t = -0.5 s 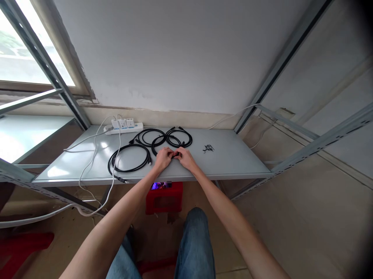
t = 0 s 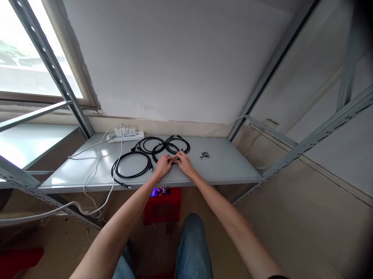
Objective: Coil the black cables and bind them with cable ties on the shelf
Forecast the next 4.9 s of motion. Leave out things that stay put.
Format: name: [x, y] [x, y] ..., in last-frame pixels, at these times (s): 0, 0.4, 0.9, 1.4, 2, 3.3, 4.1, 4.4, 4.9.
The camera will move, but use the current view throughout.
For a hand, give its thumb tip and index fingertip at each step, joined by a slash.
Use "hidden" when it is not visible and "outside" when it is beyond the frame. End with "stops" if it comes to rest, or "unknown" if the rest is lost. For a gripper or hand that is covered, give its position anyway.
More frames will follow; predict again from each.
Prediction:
coiled black cable: [167, 152] [168, 153] [166, 153] [167, 154] [166, 154] [167, 151] [177, 156] [185, 145] [199, 133]
left hand: [172, 160]/[175, 162] [170, 164]/[171, 167] [169, 164]/[170, 168] [169, 163]/[173, 163] [169, 163]/[173, 163] [169, 161]/[169, 163] [180, 165]/[177, 165] [188, 155]/[185, 156] [204, 140]/[202, 140]
right hand: [176, 160]/[173, 160] [174, 162]/[174, 164] [174, 164]/[175, 167] [175, 162]/[174, 161] [179, 163]/[178, 165] [190, 162]/[187, 160] [191, 161]/[189, 157] [190, 161]/[188, 155] [189, 162]/[188, 153]

